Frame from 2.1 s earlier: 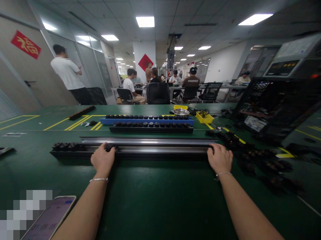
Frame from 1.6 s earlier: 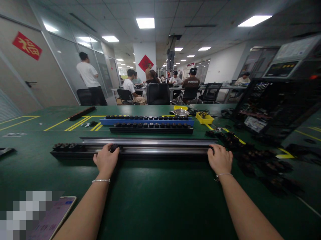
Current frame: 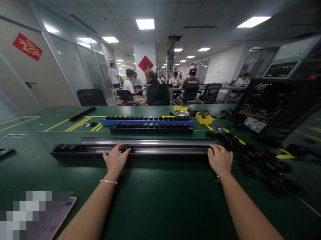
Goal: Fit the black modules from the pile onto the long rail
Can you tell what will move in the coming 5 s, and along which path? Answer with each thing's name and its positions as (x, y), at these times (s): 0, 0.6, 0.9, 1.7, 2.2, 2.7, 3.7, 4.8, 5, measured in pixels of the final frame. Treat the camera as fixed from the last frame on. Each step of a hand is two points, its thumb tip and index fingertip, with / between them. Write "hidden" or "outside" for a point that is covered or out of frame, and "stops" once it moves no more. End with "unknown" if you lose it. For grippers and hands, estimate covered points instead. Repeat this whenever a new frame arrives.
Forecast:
black socket module: (125, 148) (129, 149) (129, 148) (133, 148) (136, 149) (138, 149) (143, 149) stops
left hand: (129, 149)/(125, 146) (131, 149)/(128, 146) (132, 149)/(129, 146) (135, 150)/(131, 146) (137, 150)/(134, 147) (138, 150)/(136, 147) (141, 152)/(141, 146) stops

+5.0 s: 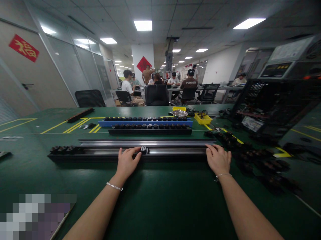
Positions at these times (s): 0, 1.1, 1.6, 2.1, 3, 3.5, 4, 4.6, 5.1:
black socket module: (144, 149) (149, 150) (152, 150) (154, 150) (157, 150) (159, 149) (162, 149) (166, 149) (167, 149)
left hand: (140, 153)/(141, 148) (145, 157)/(146, 149) (148, 160)/(149, 149) (150, 162)/(151, 150) (148, 166)/(155, 153) stops
right hand: (209, 149)/(206, 145) (208, 149)/(206, 145) (205, 149)/(204, 145) (198, 150)/(197, 145) (157, 152)/(158, 146) (157, 149)/(159, 146) (160, 149)/(162, 146) (164, 149)/(166, 146) (165, 150)/(166, 146)

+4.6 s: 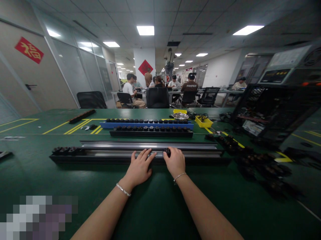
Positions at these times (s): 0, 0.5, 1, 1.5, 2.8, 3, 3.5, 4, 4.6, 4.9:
black socket module: (168, 152) (168, 152) (171, 152) (174, 151) (178, 152) (180, 152) (183, 151) (186, 151) (190, 151) (193, 151)
right hand: (165, 152)/(167, 149) (166, 153)/(168, 149) (169, 153)/(170, 148) (172, 152)/(172, 148) (177, 153)/(177, 148) (179, 153)/(180, 148) (183, 153)/(183, 148) (185, 153)/(186, 148) (188, 153)/(191, 148) (190, 153)/(193, 148)

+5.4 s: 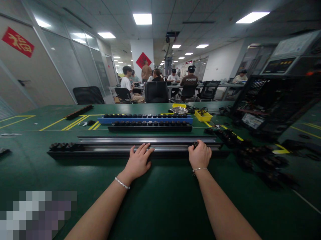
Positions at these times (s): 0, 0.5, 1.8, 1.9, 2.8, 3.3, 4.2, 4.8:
black socket module: (196, 145) (199, 145) (209, 145) (210, 145) (216, 144) (218, 144) (225, 145) (228, 145)
right hand: (193, 147)/(197, 141) (197, 146)/(201, 141) (207, 146)/(210, 142) (207, 146)/(211, 142) (212, 146)/(217, 142) (216, 146)/(220, 142) (222, 146)/(227, 142) (225, 146)/(229, 141)

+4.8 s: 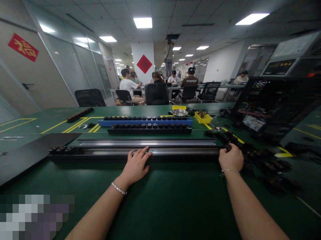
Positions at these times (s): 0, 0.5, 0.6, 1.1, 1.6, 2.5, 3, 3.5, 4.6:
black socket module: (228, 148) (231, 148) (231, 148) (236, 151) hidden hidden hidden hidden hidden
black socket module: (75, 150) (75, 150) (75, 150) (75, 150) (75, 150) (72, 148) (74, 148) hidden (86, 149)
left hand: (147, 166)/(152, 154) (147, 166)/(152, 153) (147, 166)/(152, 153) (147, 166)/(153, 153) (124, 148)/(124, 142) (77, 150)/(72, 147) (81, 148)/(74, 146) unknown
right hand: (225, 149)/(229, 144) (227, 149)/(230, 143) (226, 149)/(229, 143) (231, 151)/(232, 147) (231, 158)/(231, 153) (201, 151)/(198, 145) stops

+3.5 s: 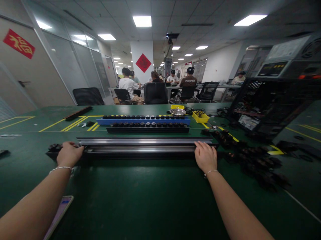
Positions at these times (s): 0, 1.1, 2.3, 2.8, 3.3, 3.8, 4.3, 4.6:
black socket module: hidden (86, 147) (98, 146) (102, 146) (106, 146) (109, 147) (112, 147) (113, 146)

